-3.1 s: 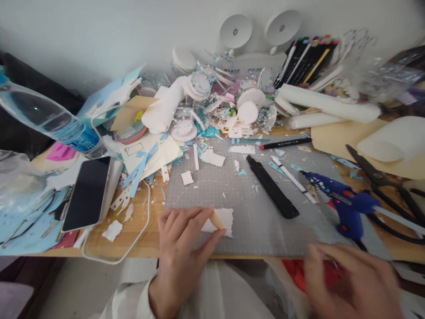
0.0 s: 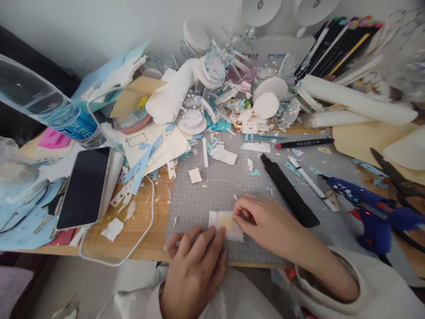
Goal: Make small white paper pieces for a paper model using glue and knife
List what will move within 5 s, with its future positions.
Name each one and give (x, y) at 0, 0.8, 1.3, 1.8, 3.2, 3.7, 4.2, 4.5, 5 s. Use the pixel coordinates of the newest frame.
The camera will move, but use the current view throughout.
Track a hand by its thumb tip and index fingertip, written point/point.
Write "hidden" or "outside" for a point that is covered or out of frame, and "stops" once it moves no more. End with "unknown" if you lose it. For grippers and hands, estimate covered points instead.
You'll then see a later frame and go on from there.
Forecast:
small tan paper strip: (226, 223) (226, 223) (226, 223) (229, 215) (221, 219) stops
white torn-edged paper rectangle: (226, 225) (226, 225) (226, 225) (229, 217) (221, 221) (222, 221) (223, 218) stops
blue hot glue gun: (369, 209) (369, 209) (369, 209) (369, 209) (369, 209) (369, 209) (350, 227) (338, 239) (296, 226)
left hand: (223, 247)/(227, 231) (239, 254)/(235, 229) (239, 269)/(236, 234) (214, 237)/(213, 200) (221, 213)/(220, 205) (207, 232)/(220, 215) (221, 258)/(227, 232) (226, 250)/(226, 223) (222, 245)/(224, 220)
right hand: (239, 214)/(241, 220) (270, 233)/(264, 239) (258, 226)/(250, 214) (258, 221)/(253, 228) (278, 252)/(271, 253) (397, 251)/(400, 243) unknown

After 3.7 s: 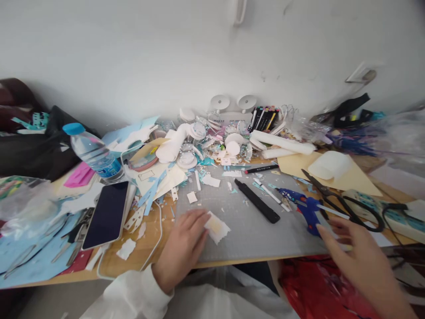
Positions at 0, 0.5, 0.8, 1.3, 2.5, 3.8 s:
blue hot glue gun: (305, 206) (297, 218) (291, 226) (265, 223) (248, 223) (259, 231)
left hand: (206, 232)/(213, 218) (218, 252)/(220, 232) (221, 246)/(219, 227) (217, 244)/(217, 226) (216, 241)/(218, 228) (217, 239)/(218, 227)

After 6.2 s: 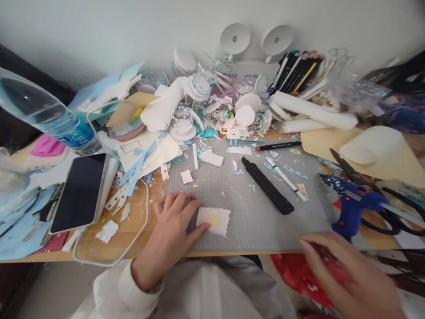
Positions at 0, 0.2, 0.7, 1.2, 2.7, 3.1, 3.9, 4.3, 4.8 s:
small tan paper strip: (214, 219) (214, 219) (214, 220) (217, 222) (216, 225) (219, 231) (218, 230) (213, 225) (219, 219)
white torn-edged paper rectangle: (213, 221) (214, 221) (213, 221) (216, 223) (217, 230) (217, 235) (215, 233) (209, 223) (219, 217)
left hand: (203, 219)/(204, 204) (204, 218)/(202, 209) (203, 219)/(204, 201) (213, 221)/(208, 217) (216, 227)/(214, 218) (216, 228)/(214, 225) (217, 215)/(210, 224) (206, 211)/(204, 217) (211, 215)/(214, 217)
right hand: (306, 252)/(305, 245) (251, 226)/(244, 216) (229, 212)/(226, 218) (238, 205)/(228, 212) (222, 227)/(220, 218) (220, 230)/(224, 225) (216, 231)/(229, 232) (216, 224)/(224, 212) (226, 209)/(225, 217)

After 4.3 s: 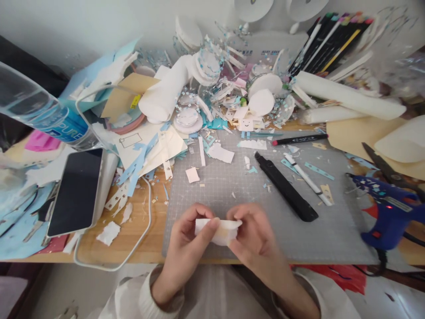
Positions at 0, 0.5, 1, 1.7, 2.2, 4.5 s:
small tan paper strip: (223, 234) (230, 228) (231, 232) hidden hidden (229, 221)
white torn-edged paper rectangle: (219, 231) (231, 227) (235, 227) (241, 226) (233, 234) (229, 223)
left hand: (215, 218)/(213, 224) (222, 225)/(225, 228) (227, 228)/(228, 235) (226, 229)/(226, 238) (225, 232)/(226, 232) (222, 231)/(227, 220)
right hand: (229, 237)/(237, 221) (240, 218)/(239, 228) (237, 220)/(237, 229) (238, 217)/(238, 224) (229, 222)/(232, 231) unknown

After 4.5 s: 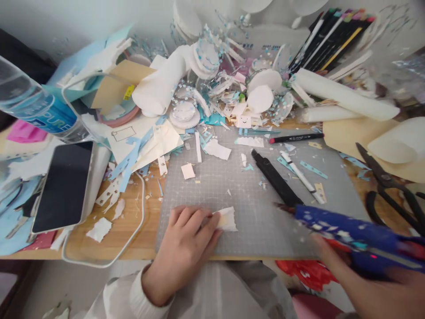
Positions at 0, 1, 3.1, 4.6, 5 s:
white torn-edged paper rectangle: (224, 220) (224, 220) (230, 245) (222, 250) (226, 246)
blue hot glue gun: hidden (281, 235) (409, 218) stops
left hand: (216, 228)/(222, 217) (220, 231)/(222, 217) (220, 243)/(223, 245) (217, 248)/(219, 262) (219, 246)/(228, 253)

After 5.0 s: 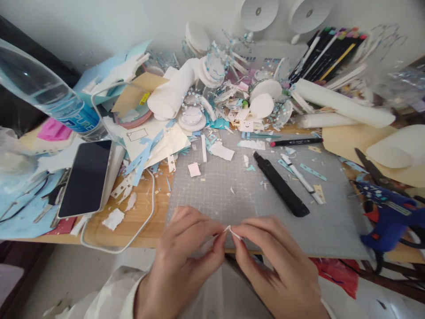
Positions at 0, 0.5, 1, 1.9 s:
left hand: (222, 231)/(231, 235) (225, 236)/(229, 220) (218, 228)/(221, 223) (225, 238)/(230, 238)
right hand: (241, 236)/(232, 235) (238, 244)/(227, 214) (258, 240)/(248, 221) (240, 232)/(238, 241)

